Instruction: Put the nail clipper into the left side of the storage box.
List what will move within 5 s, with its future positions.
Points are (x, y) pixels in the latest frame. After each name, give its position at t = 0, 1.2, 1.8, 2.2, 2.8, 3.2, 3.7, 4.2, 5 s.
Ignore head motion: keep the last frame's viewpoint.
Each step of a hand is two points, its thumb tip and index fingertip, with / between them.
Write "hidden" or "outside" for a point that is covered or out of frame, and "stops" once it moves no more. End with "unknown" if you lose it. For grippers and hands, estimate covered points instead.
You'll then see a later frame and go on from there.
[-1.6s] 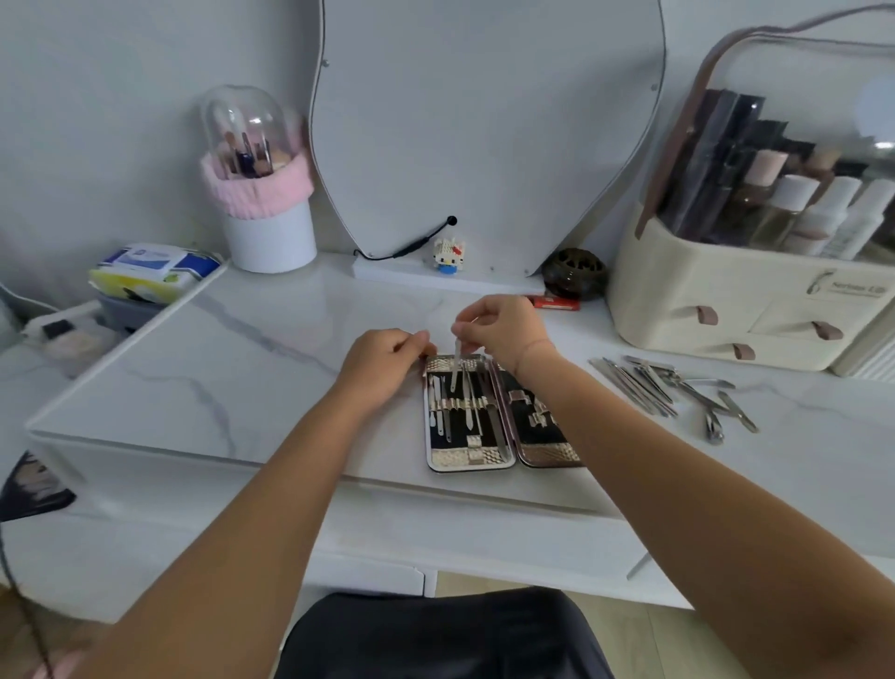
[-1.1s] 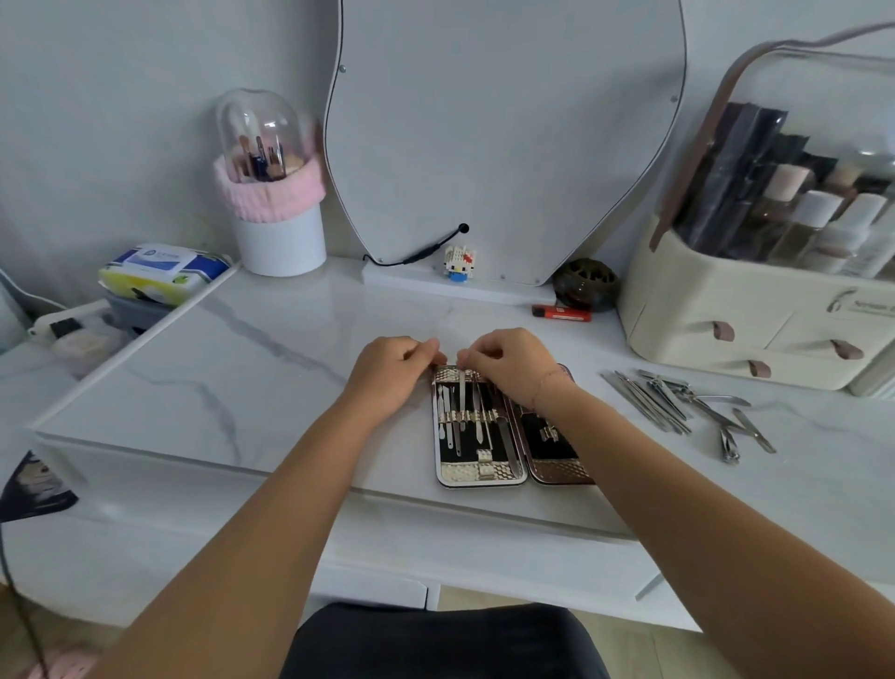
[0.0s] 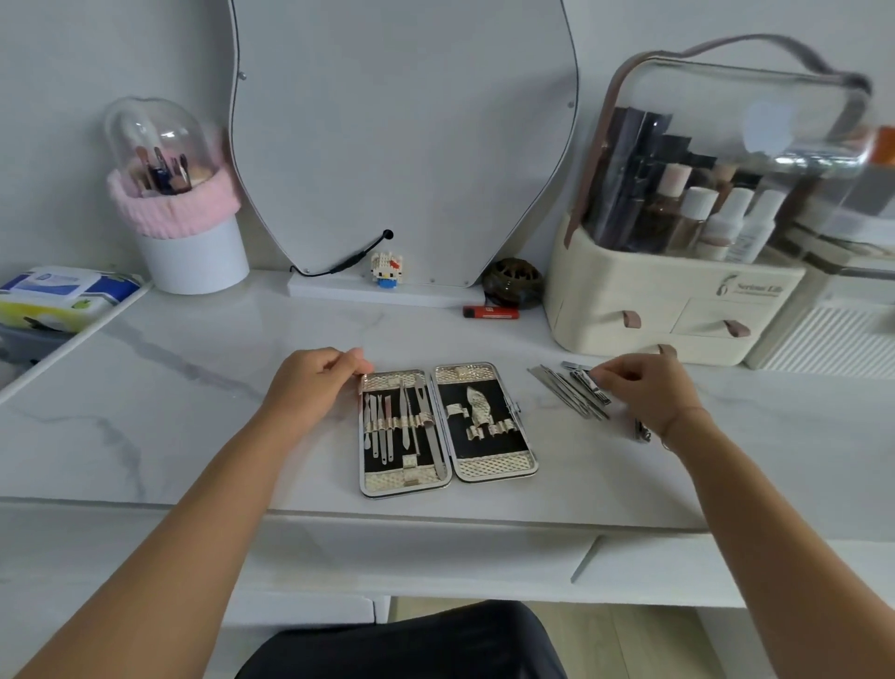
silver nail clipper: (583, 381) (581, 376) (541, 352) (419, 387) (414, 394) (431, 383) (441, 453) (446, 454) (419, 458)
left hand: (359, 349)/(373, 366) (360, 347)/(375, 365) (369, 349)/(377, 353) (420, 373)/(431, 382) (415, 382)/(408, 409) (410, 384)/(412, 408) (399, 476)/(397, 412) (409, 492)/(402, 415) (410, 494)/(402, 416)
right hand: (595, 375)/(592, 376) (578, 378)/(587, 379) (539, 360)/(548, 362) (417, 377)/(424, 395) (430, 370)/(424, 357) (463, 346)/(455, 358) (488, 410)/(483, 433) (493, 413)/(485, 425) (448, 432)/(448, 430)

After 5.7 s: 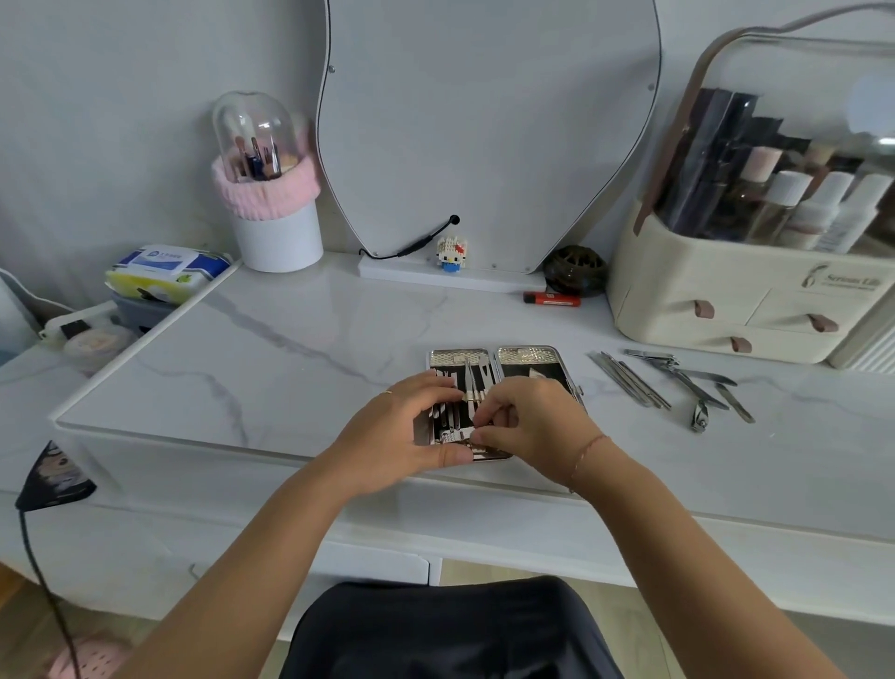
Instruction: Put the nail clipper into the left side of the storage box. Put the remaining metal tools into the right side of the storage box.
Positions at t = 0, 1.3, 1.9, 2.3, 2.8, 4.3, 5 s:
thin metal manicure pick: hidden (642, 383) (581, 370) (566, 374) (570, 401) stops
long metal cuticle pusher: hidden hidden hidden hidden hidden (637, 381) (595, 348)
left hand: (472, 452)/(466, 389) (452, 374)/(447, 356) (447, 368)/(446, 357) stops
right hand: (468, 430)/(476, 422) (637, 369)/(658, 381) (575, 359)/(567, 343) (566, 341)/(562, 336) (555, 368)/(552, 369) (631, 376)/(660, 375) (589, 334)/(582, 322)

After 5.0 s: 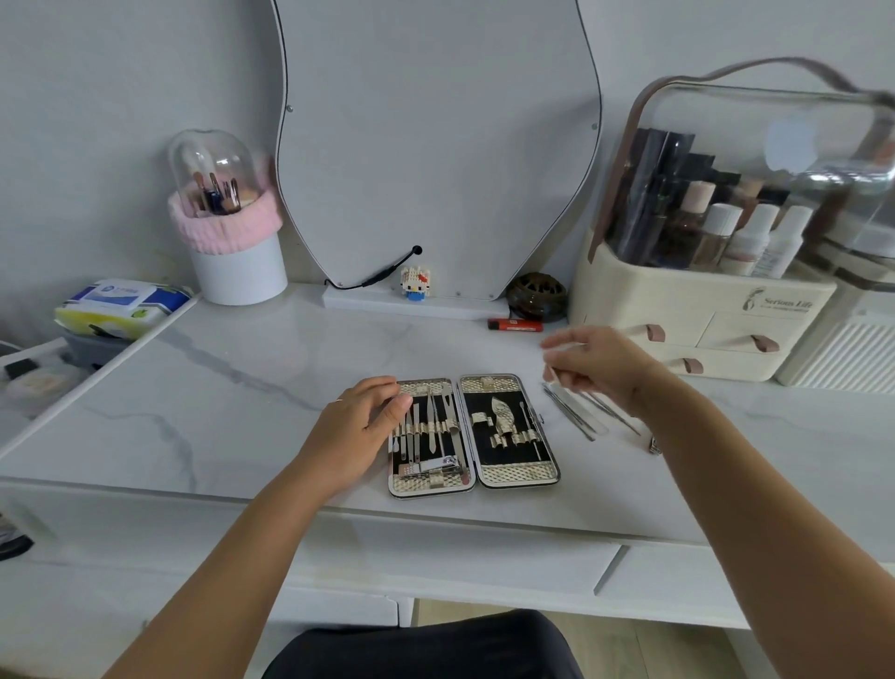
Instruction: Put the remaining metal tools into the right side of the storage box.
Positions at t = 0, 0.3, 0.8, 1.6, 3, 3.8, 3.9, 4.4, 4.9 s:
long metal cuticle pusher: (552, 375) (472, 395) (494, 396) (495, 435) stops
flat metal nail file: hidden hidden hidden hidden (489, 359) (481, 427) stops
right hand: (547, 361)/(540, 349) (468, 365)/(459, 350) (490, 364)/(486, 353) (481, 381)/(482, 401) (487, 372)/(486, 340) (465, 397)/(464, 391) (468, 398)/(467, 393) (596, 388)/(601, 388) (604, 404)/(614, 415)

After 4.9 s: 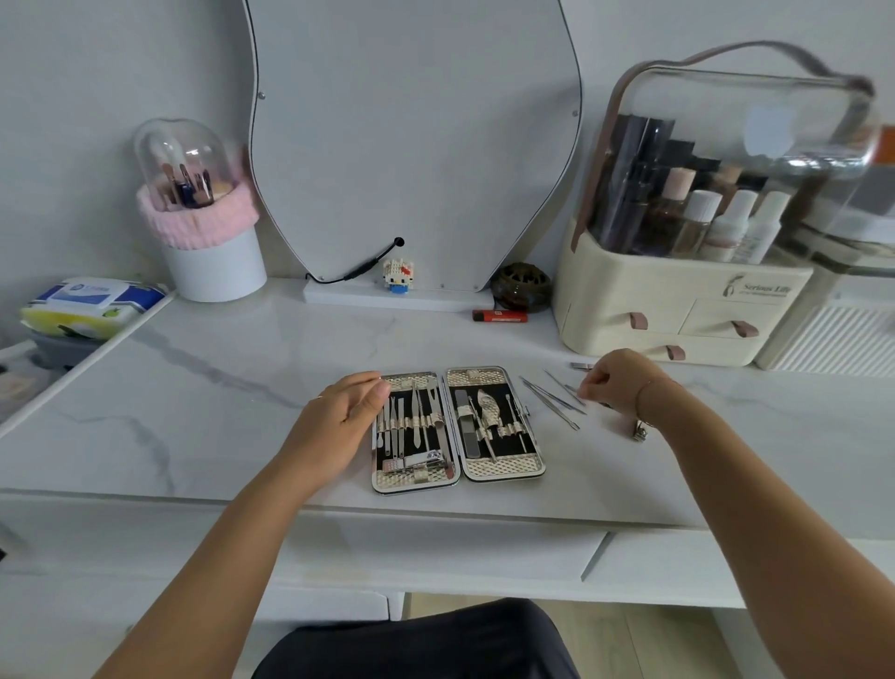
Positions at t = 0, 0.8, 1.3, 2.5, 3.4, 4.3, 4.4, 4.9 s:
slender metal manicure stick: (598, 396) (426, 375) (424, 388) (424, 407) (427, 433) stops
short thin metal pick: (565, 389) (565, 389) (565, 389) (565, 389) (565, 389) (528, 374) (515, 383) (502, 385)
right hand: (589, 393)/(599, 404) (427, 359)/(424, 346) (429, 353)/(427, 344) (424, 368)/(423, 373) (568, 371)/(577, 374) (523, 378)/(520, 367) (510, 382)/(506, 374) (496, 374)/(494, 377)

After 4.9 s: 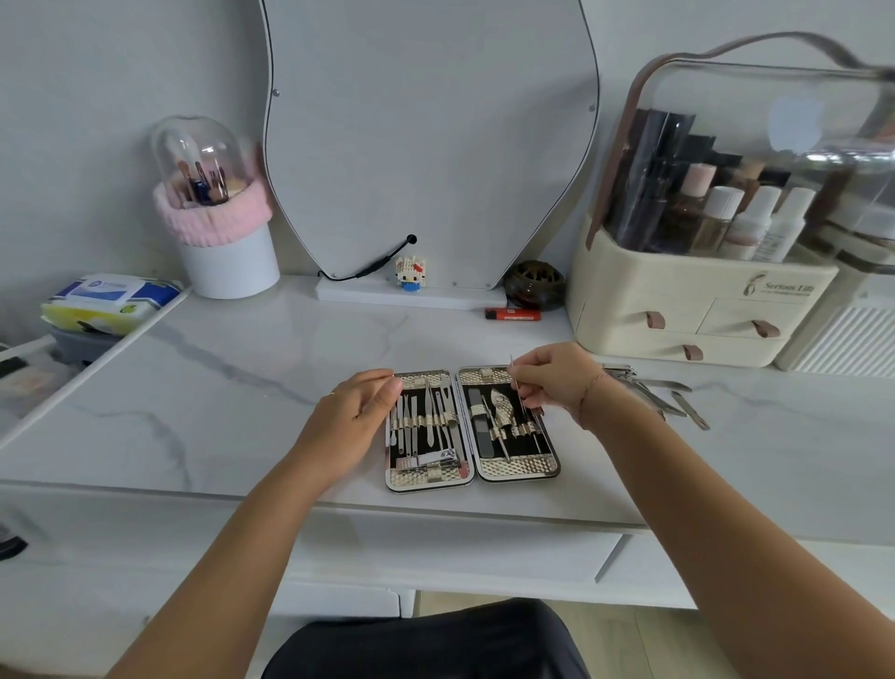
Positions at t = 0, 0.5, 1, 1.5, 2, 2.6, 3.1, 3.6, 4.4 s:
short thin metal pick: (516, 384) (518, 400) (520, 414) (516, 431) stops
thin metal manicure stick: (573, 399) (573, 399) (573, 399) (573, 399) (573, 399) (574, 404) (552, 378) (525, 405) (524, 409)
left hand: (396, 378)/(404, 380) (396, 377)/(403, 375) (398, 379)/(405, 376) (409, 392)/(399, 375) (414, 396)/(400, 372) (408, 389)/(393, 371) (399, 382)/(395, 377) stops
right hand: (510, 373)/(508, 376) (511, 370)/(511, 376) (510, 390)/(517, 398) (508, 411)/(523, 414) (548, 380)/(549, 383) (558, 390)/(570, 404) (546, 371)/(544, 370) (514, 381)/(513, 375) (513, 382)/(514, 382)

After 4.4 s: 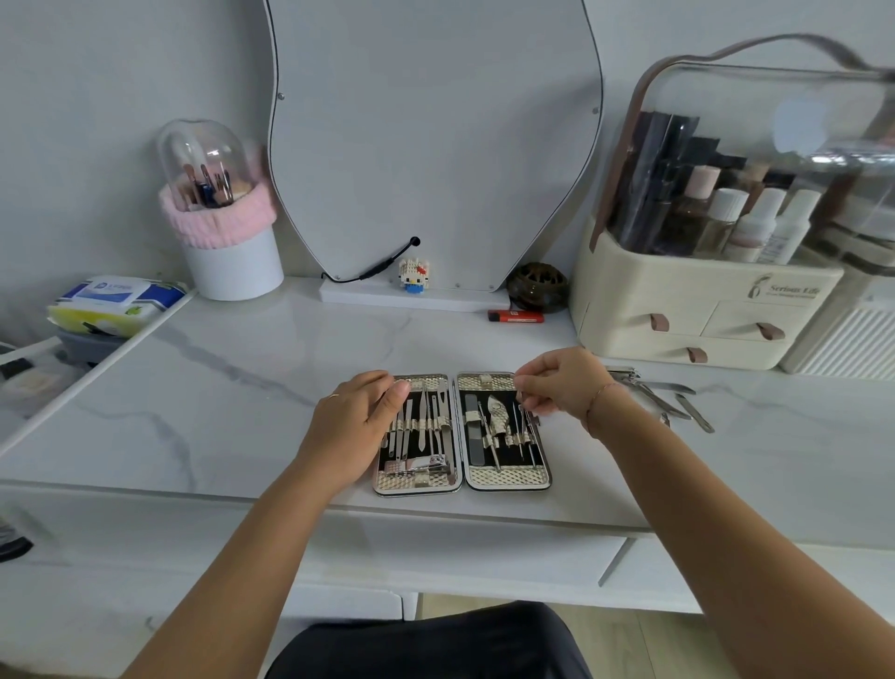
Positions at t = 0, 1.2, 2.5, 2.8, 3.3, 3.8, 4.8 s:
thin metal manicure stick: (527, 412) (528, 410) (531, 435) stops
thin metal manicure stick: (566, 404) (566, 404) (566, 404) (562, 402) (528, 400) (530, 417) (535, 435)
right hand: (516, 384)/(518, 384) (518, 373)/(515, 375) (551, 394)/(562, 403) (555, 390)/(570, 412) (525, 387)/(520, 370) (522, 381)/(525, 377) (553, 382)/(559, 382)

